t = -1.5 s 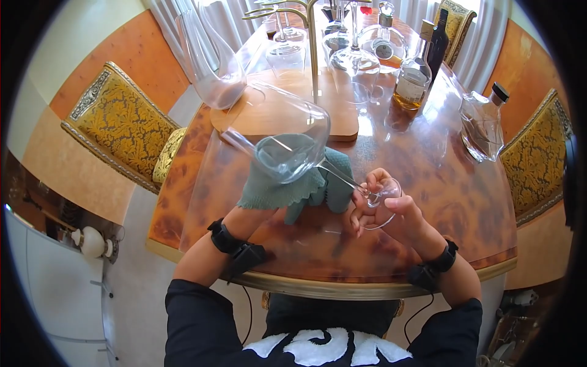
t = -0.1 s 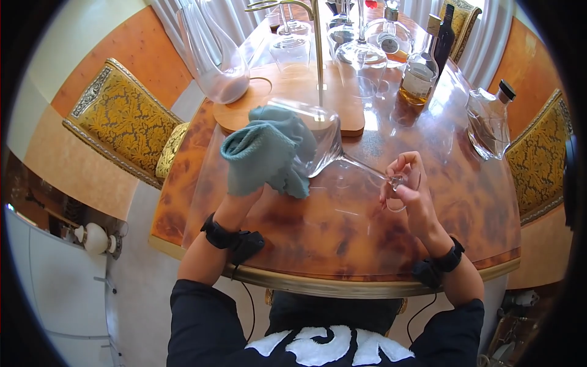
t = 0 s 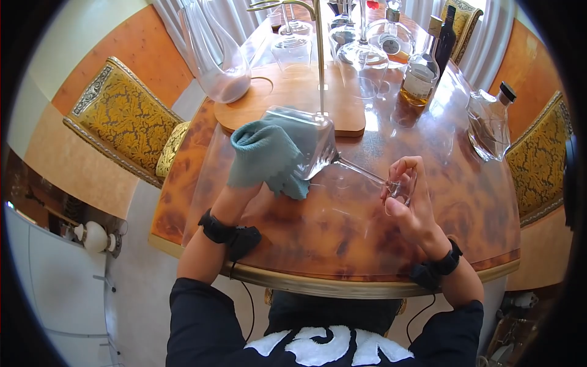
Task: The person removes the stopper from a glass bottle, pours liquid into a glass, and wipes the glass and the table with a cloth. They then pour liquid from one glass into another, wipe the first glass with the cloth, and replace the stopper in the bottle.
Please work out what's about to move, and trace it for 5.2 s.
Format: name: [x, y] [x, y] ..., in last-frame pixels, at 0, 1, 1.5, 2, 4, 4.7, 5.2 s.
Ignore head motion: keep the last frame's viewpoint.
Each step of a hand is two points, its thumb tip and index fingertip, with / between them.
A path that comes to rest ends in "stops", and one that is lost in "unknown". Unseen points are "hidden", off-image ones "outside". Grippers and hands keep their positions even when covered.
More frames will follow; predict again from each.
large clear wine glass: [310, 145] [306, 158] [307, 165] [310, 185] [311, 181] [306, 146] [241, 129]
teal cleaning cloth: [269, 154] [266, 146] [275, 161] [286, 167] [282, 168] [281, 154] [293, 174]
left hand: [264, 148]/[269, 131] [263, 127]/[277, 116] [248, 121]/[297, 108] [301, 165]/[312, 128] [278, 156]/[279, 145] [248, 147]/[279, 140] [261, 155]/[278, 135]
right hand: [389, 200]/[397, 173] [389, 198]/[397, 174] [414, 170]/[400, 166] [408, 165]/[395, 171] [396, 170]/[384, 179] [383, 199]/[397, 173] [314, 210]/[295, 197]

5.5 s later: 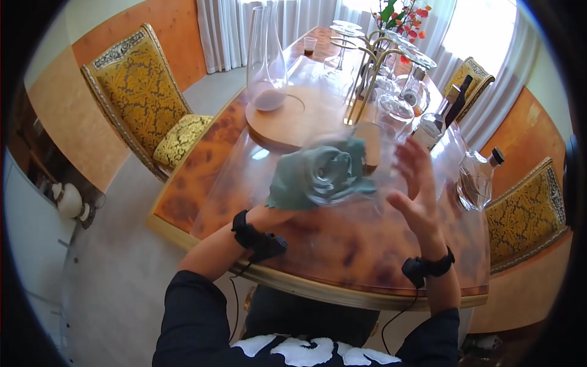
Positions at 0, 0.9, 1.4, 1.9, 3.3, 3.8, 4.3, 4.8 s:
large clear wine glass: [328, 165] [421, 179] [396, 177] stops
teal cleaning cloth: [316, 174] [269, 145] [288, 172] [292, 165] [302, 129] stops
wide clear glass XO bottle: [475, 182] [475, 182] [475, 182] [475, 182] [475, 182] [467, 181] [438, 202] [435, 228]
black-topped bottle stopper: [497, 157] [497, 157] [497, 157] [497, 157] [497, 157] [493, 156] [469, 171] [473, 203]
left hand: [344, 188]/[336, 160] [274, 159]/[273, 142] [256, 197]/[259, 175] [285, 179]/[299, 169] [277, 118]/[262, 137] [281, 119]/[265, 138] [285, 122]/[267, 140] [332, 160]/[329, 156]
right hand: [385, 192]/[408, 139] [427, 181]/[438, 145] [391, 182]/[412, 144] [431, 232]/[452, 197] [488, 168]/[498, 169] [478, 158]/[479, 162] [446, 181]/[446, 176] [446, 221]/[444, 202]

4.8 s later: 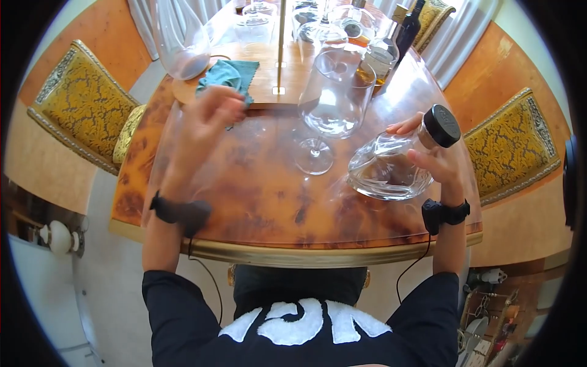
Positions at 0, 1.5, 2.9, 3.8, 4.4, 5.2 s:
wide clear glass XO bottle: [394, 165] [413, 163] [393, 163] [406, 162] [405, 164] [413, 166]
black-topped bottle stopper: [441, 126] [441, 124] [419, 106] [427, 114] [432, 111] [419, 116]
left hand: [242, 108]/[242, 105] [247, 172]/[246, 163] [421, 143]/[394, 129] [420, 149]/[394, 131] [424, 149]/[397, 134] [423, 159]/[406, 136]
right hand: [409, 154]/[403, 131] [412, 149]/[410, 129] [390, 106]/[423, 102] [417, 141]/[417, 100] [412, 129]/[426, 101] [414, 133]/[417, 99]

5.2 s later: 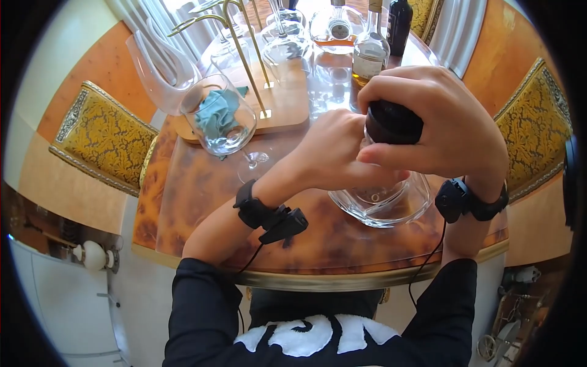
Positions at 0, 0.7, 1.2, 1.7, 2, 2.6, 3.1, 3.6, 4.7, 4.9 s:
wide clear glass XO bottle: [380, 193] [372, 192] [376, 194] [376, 189] [364, 180] [386, 188] [384, 188] [378, 192] [368, 77] [355, 46]
black-topped bottle stopper: [394, 123] [381, 120] [392, 122] [398, 106] [381, 253] [446, 89] [445, 102] [444, 110] stops
left hand: [400, 179]/[383, 150] [389, 156]/[373, 146] [396, 161]/[373, 149] [406, 172]/[376, 148] [405, 151]/[369, 139] [410, 166]/[392, 142] [411, 167]/[393, 143] [403, 165]/[388, 142] [241, 6]/[301, 26] [204, 7]/[289, 15]
right hand: [374, 152]/[374, 106] [357, 124]/[381, 100] [369, 127]/[380, 107] [368, 124]/[377, 103] [335, 202]/[366, 156] [436, 93]/[443, 94] [430, 111]/[440, 97] unknown

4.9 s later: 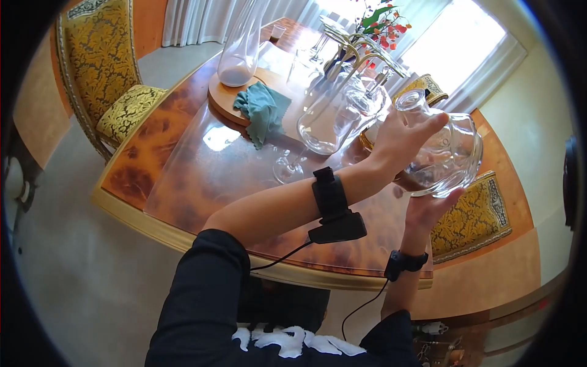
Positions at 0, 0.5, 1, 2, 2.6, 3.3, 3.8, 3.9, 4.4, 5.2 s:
wide clear glass XO bottle: [438, 151] [441, 119] [435, 104] [427, 90] [425, 87] [423, 86] [422, 81] [423, 82] [424, 81] [421, 78]
left hand: [443, 117]/[432, 125] [454, 150]/[421, 106] [446, 134]/[405, 95] [438, 123]/[399, 84] [435, 119]/[398, 80] [433, 118]/[414, 88] [430, 110]/[419, 96] [431, 114]/[422, 93] [433, 113]/[421, 91] [431, 108]/[420, 94]
right hand: [464, 191]/[450, 162] [477, 149]/[454, 127] [479, 123]/[455, 108] [470, 121]/[459, 107] [465, 117]/[457, 108] [460, 114]/[464, 113] [456, 115]/[468, 112] [457, 116]/[466, 113] [460, 119]/[468, 114] [439, 119]/[471, 113]

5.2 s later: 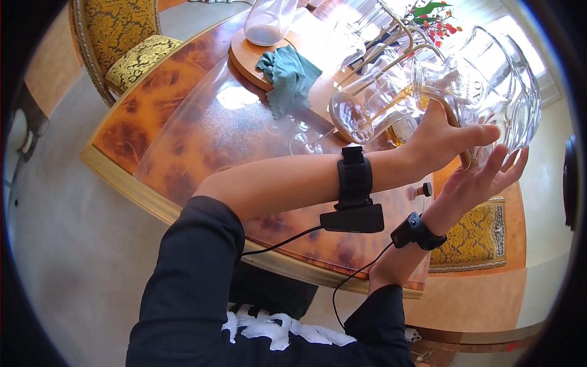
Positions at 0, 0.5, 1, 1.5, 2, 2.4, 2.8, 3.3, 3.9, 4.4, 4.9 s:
wide clear glass XO bottle: [486, 92] [484, 93] [482, 93] [480, 78] [474, 63] [474, 55] [473, 44] [461, 41] [456, 42] [450, 43] [456, 47]
left hand: [495, 132]/[480, 109] [491, 132]/[480, 116] [486, 124]/[474, 98] [483, 109]/[472, 91] [474, 74]/[477, 80] [468, 60]/[470, 72] [467, 49]/[472, 64] [458, 44]/[469, 61] [445, 33]/[464, 56] [437, 32]/[454, 57] [450, 40]/[462, 60]
right hand: [497, 146]/[520, 147] [503, 146]/[522, 148] [506, 149]/[518, 137] [510, 123]/[530, 127] [509, 91]/[534, 93] [508, 76]/[535, 75] [509, 60]/[532, 54] [503, 51]/[520, 41] [494, 34]/[504, 22] [477, 29]/[493, 17] [492, 42]/[509, 31]

